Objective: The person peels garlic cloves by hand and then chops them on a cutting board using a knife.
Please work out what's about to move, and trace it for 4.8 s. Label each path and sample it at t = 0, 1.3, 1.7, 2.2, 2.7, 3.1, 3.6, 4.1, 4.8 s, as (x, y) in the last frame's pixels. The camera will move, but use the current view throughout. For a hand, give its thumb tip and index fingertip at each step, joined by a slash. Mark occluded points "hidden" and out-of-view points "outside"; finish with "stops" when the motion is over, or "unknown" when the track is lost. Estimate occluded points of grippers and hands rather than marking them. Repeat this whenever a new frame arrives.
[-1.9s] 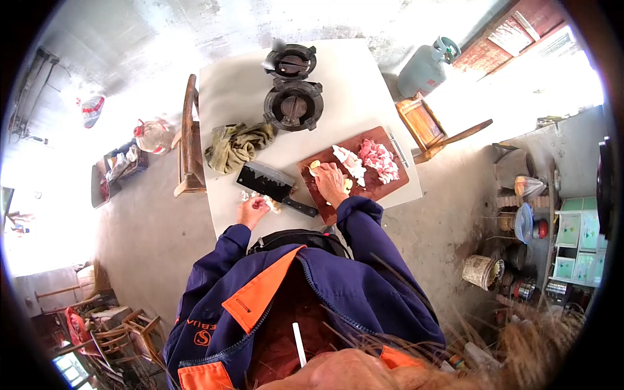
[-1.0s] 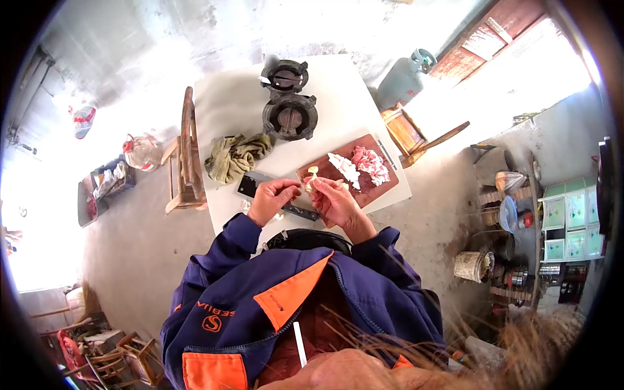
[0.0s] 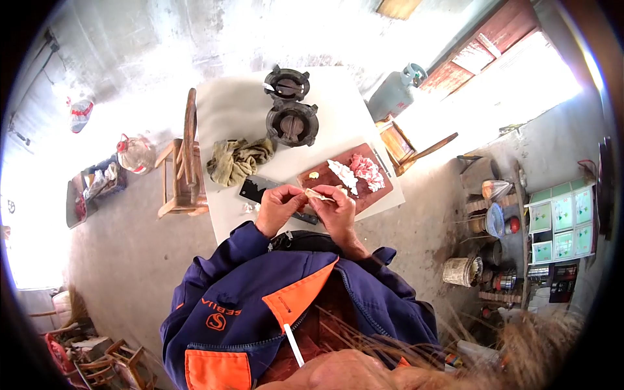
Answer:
garlic clove: (312, 194) (324, 198) (321, 202) (328, 194) (336, 184) (334, 187) (322, 201) (320, 198) (326, 201)
left hand: (303, 195)/(306, 197) (309, 192)/(311, 196) (310, 194)/(313, 199) (314, 195)/(317, 196) (319, 198)/(322, 192) (334, 200)/(335, 196) (319, 202)/(320, 207) (315, 200)/(319, 204) (323, 201)/(322, 208)
right hand: (313, 198)/(314, 188) (322, 200)/(322, 191) (334, 196)/(329, 190) (326, 199)/(322, 192) (341, 185)/(338, 181) (338, 185)/(331, 176) (336, 193)/(334, 195) (335, 190)/(334, 186) (333, 204)/(328, 202)

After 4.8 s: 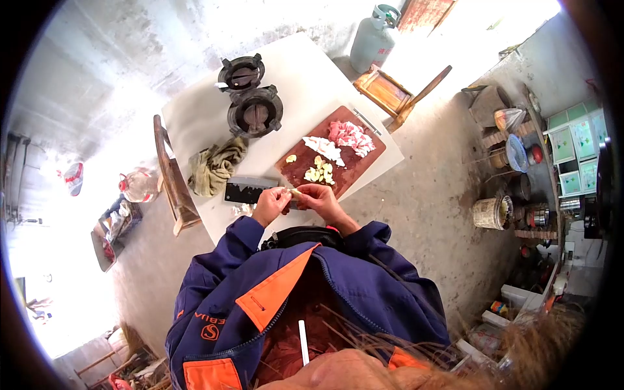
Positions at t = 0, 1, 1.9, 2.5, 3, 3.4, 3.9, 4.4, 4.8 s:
garlic clove: (293, 192) (299, 204) (309, 203) (307, 192) (313, 183) (318, 168) hidden hidden hidden
left hand: (290, 193)/(293, 199) (298, 206)/(298, 207) (302, 201)/(305, 202) (290, 192)/(292, 192) (269, 202)/(271, 201) (257, 208)/(255, 207) (247, 211)/(245, 202) (243, 211)/(240, 199) unknown
right hand: (299, 194)/(295, 193) (303, 207)/(305, 205) (314, 207)/(313, 202) (311, 192)/(308, 188) (317, 181)/(315, 184) (318, 170)/(316, 169) (316, 170)/(317, 167) (311, 174)/(312, 174) (309, 167)/(310, 167)

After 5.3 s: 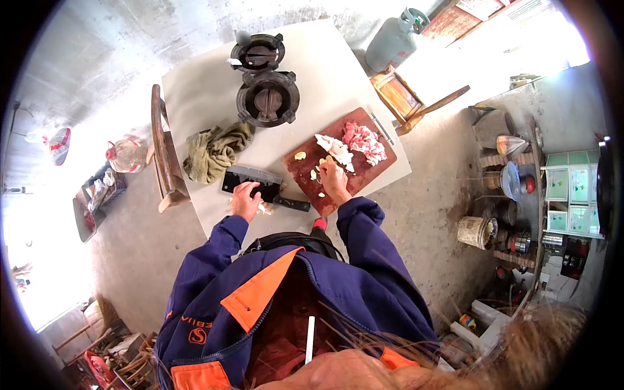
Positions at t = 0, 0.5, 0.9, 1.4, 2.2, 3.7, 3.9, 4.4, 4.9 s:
garlic clove: (300, 155) (302, 155) (317, 173) (297, 196) (313, 215) (283, 198) (278, 199) (256, 200) (244, 201)
left hand: (258, 194)/(257, 185) (303, 158)/(301, 151) (311, 174)/(314, 173) (283, 196)/(292, 196) (307, 218)/(313, 211) (273, 216)/(270, 215) (253, 207)/(250, 206) (252, 204)/(259, 201) (238, 203)/(243, 202)
right hand: (321, 169)/(322, 168) (336, 185)/(337, 183) (323, 181)/(323, 170) (304, 198)/(299, 195) (318, 220)/(322, 214) (293, 199)/(288, 198) (285, 198)/(283, 203) (263, 203)/(261, 202) (252, 207)/(252, 209)

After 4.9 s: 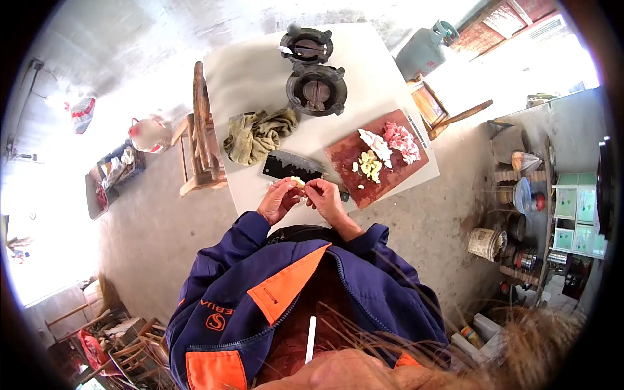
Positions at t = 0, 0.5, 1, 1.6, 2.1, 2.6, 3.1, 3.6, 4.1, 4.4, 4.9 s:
black-handled cleaver: (296, 169) (296, 169) (296, 169) (298, 173) (294, 170) (332, 172) (367, 174) (375, 172) (359, 169) (362, 182) (366, 180)
garlic clove: (297, 181) (290, 177) (278, 187) (270, 194) (256, 198) (259, 181) (344, 181) hidden hidden hidden hidden
left hand: (292, 183)/(296, 182) (290, 179)/(294, 177) (278, 190)/(282, 187) (268, 199)/(274, 193) (255, 204)/(260, 197) (254, 183)/(260, 177) (346, 182)/(347, 182) (368, 194)/(369, 191) (315, 186)/(315, 184) (304, 173)/(305, 171) (342, 176)/(338, 177)
right hand: (306, 188)/(304, 190) (314, 180)/(315, 180) (325, 191)/(325, 170) (321, 194)/(325, 186) (317, 192)/(319, 178) (346, 201)/(350, 193) (380, 202)/(382, 200) (389, 203)/(388, 203) (376, 199)/(376, 198) (377, 208)/(379, 203) (382, 205)/(384, 199)

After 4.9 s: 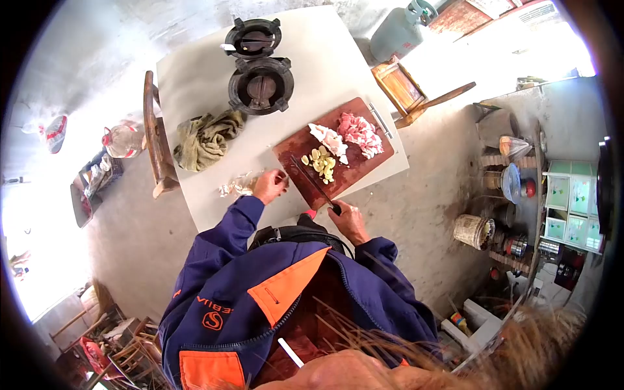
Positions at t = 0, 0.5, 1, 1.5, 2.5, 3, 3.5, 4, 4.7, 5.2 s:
black-handled cleaver: (313, 181) (315, 181) (309, 182) (304, 183) (291, 184) (312, 182) (317, 184) (311, 183) (314, 182) (319, 186)
left hand: (287, 179)/(285, 179) (257, 182)/(256, 181) (245, 180)/(241, 181) (251, 181)/(250, 180) (259, 183)/(260, 182) (296, 180)/(294, 180) (300, 181)/(297, 173) (299, 180)/(299, 175) (301, 178)/(300, 176) (296, 170)/(297, 164)
right hand: (330, 209)/(334, 202) (332, 210)/(335, 203) (324, 212)/(330, 204) (322, 213)/(326, 205) (310, 211)/(312, 209) (326, 212)/(330, 206) (330, 210)/(333, 203) (330, 212)/(333, 205) (330, 209)/(332, 205) (336, 218)/(340, 213)

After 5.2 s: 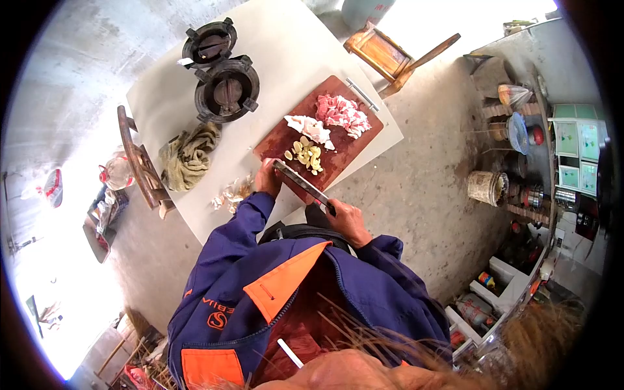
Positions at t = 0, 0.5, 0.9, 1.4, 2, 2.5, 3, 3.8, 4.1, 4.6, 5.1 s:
black-handled cleaver: (302, 183) (313, 203) (292, 208) (325, 190) (314, 181) (286, 186) (268, 199) (304, 188) (325, 187) (345, 177) (332, 176)
left hand: (280, 168)/(281, 162) (283, 176)/(283, 170) (240, 176)/(242, 170) (295, 161)/(289, 156) (283, 179)/(286, 170) (265, 266)/(266, 275) (229, 312)/(233, 312) (250, 193)/(257, 187) (280, 172)/(274, 164) (298, 156)/(292, 145) (301, 160)/(300, 146)
right hand: (328, 211)/(332, 206) (344, 214)/(344, 206) (327, 218)/(322, 208) (350, 220)/(352, 210) (332, 210)/(335, 203) (307, 217)/(312, 215) (292, 228)/(297, 223) (319, 219)/(325, 215) (339, 218)/(344, 214) (360, 206)/(365, 201) (355, 202)/(358, 196)

